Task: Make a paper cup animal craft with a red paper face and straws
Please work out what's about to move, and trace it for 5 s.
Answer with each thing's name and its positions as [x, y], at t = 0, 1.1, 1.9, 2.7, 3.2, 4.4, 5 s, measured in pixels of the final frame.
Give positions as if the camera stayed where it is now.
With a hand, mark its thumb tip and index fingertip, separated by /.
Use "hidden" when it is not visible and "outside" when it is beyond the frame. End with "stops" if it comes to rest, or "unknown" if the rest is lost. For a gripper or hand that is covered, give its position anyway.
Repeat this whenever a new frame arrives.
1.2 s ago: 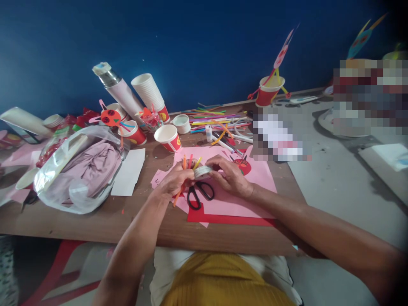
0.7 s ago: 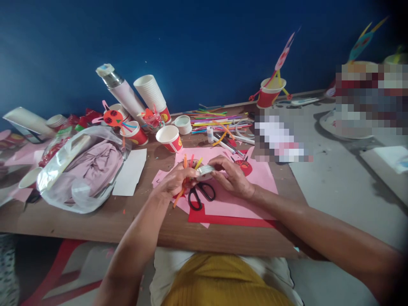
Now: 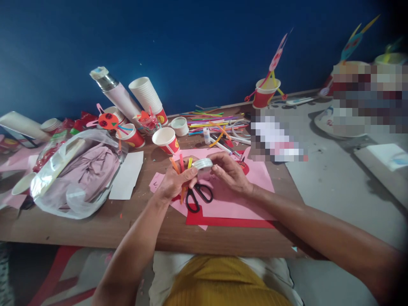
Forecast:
roll of clear tape: [202, 165] [207, 174] [208, 174] [207, 173] stops
bunch of orange, red and yellow straws: [181, 168] [189, 173] [192, 173] [192, 172] [189, 171] stops
left hand: [197, 170]/[199, 170] [203, 180]/[205, 175] [205, 180]/[206, 177] [205, 179]/[206, 177] [203, 176]/[204, 175] stops
right hand: [213, 168]/[209, 161] [217, 171]/[210, 170] stops

